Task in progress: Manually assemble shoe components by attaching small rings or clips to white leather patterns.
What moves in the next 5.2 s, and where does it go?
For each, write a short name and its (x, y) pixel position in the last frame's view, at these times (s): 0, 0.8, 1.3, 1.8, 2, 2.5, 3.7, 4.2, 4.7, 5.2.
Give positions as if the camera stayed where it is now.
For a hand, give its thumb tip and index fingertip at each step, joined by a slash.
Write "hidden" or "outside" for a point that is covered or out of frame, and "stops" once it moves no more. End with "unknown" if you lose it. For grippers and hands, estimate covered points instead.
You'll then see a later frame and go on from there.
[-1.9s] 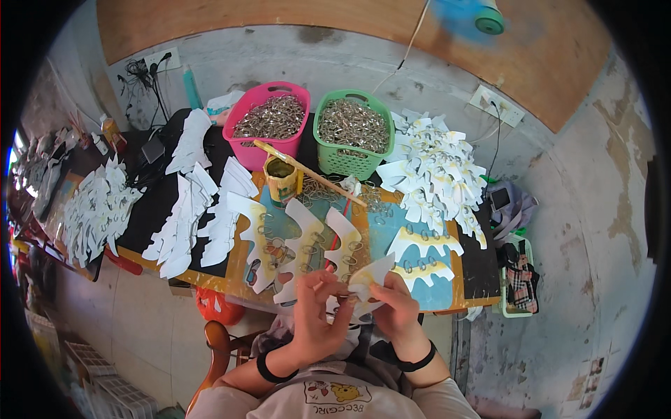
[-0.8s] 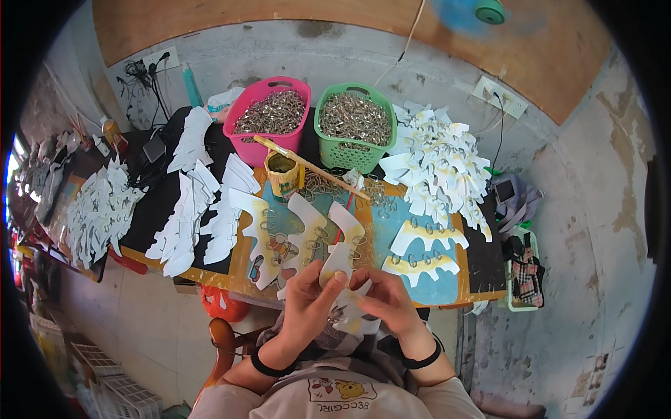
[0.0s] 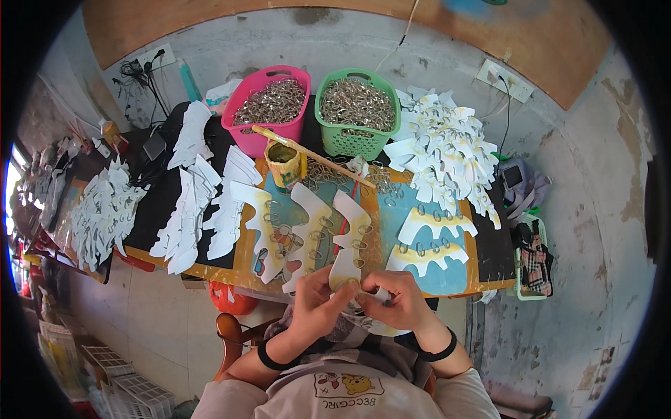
white notched leather piece with metal rings: (351, 293) (368, 286) (361, 296) (406, 296) (407, 288) (400, 281) (395, 274) (396, 276) (391, 272) (390, 273)
left hand: (354, 285)/(359, 277) (354, 283)/(358, 284) (357, 273)/(358, 279) (398, 307)/(406, 270) (401, 318)/(421, 295) (359, 254)/(389, 247) (427, 300)/(435, 287) (427, 299)/(433, 293) stops
right hand: (361, 300)/(366, 295) (393, 290)/(375, 282) (380, 288)/(378, 275) (443, 300)/(444, 294) (442, 302)/(443, 293) (438, 300)/(441, 296) (444, 302)/(448, 286) (446, 297)/(449, 286) (437, 295)/(441, 290) (445, 291)/(448, 287)

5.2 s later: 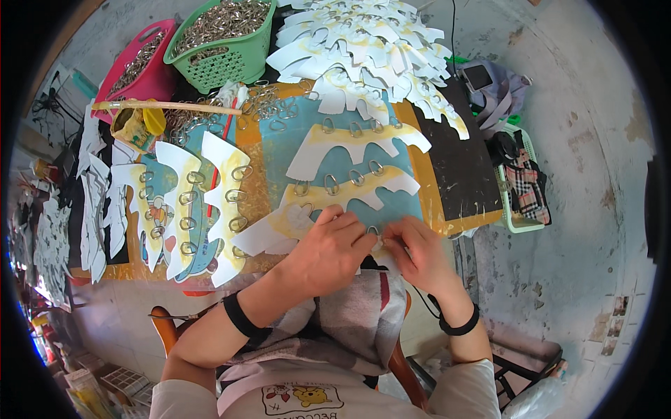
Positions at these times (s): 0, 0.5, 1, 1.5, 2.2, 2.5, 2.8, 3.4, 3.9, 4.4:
white notched leather piece with metal rings: (298, 227) (300, 227) (304, 229) (306, 226) (304, 229) (302, 228) (304, 232) (341, 258) (348, 346) (349, 329)
left hand: (361, 250)/(370, 242) (364, 245)/(368, 238) (351, 268)/(362, 255) (347, 274)/(357, 256) (347, 284)/(368, 251) (351, 285)/(371, 250) (345, 281)/(368, 250) (347, 291)/(357, 242) (350, 355)/(341, 346) (316, 306)/(344, 278)
right hand: (390, 241)/(392, 234) (389, 247)/(387, 238) (387, 268)/(382, 254) (381, 273)/(382, 254) (386, 278)/(380, 252) (401, 277)/(410, 241) (386, 268)/(377, 248) (389, 261)/(393, 255) (363, 327)/(360, 318) (397, 278)/(372, 276)

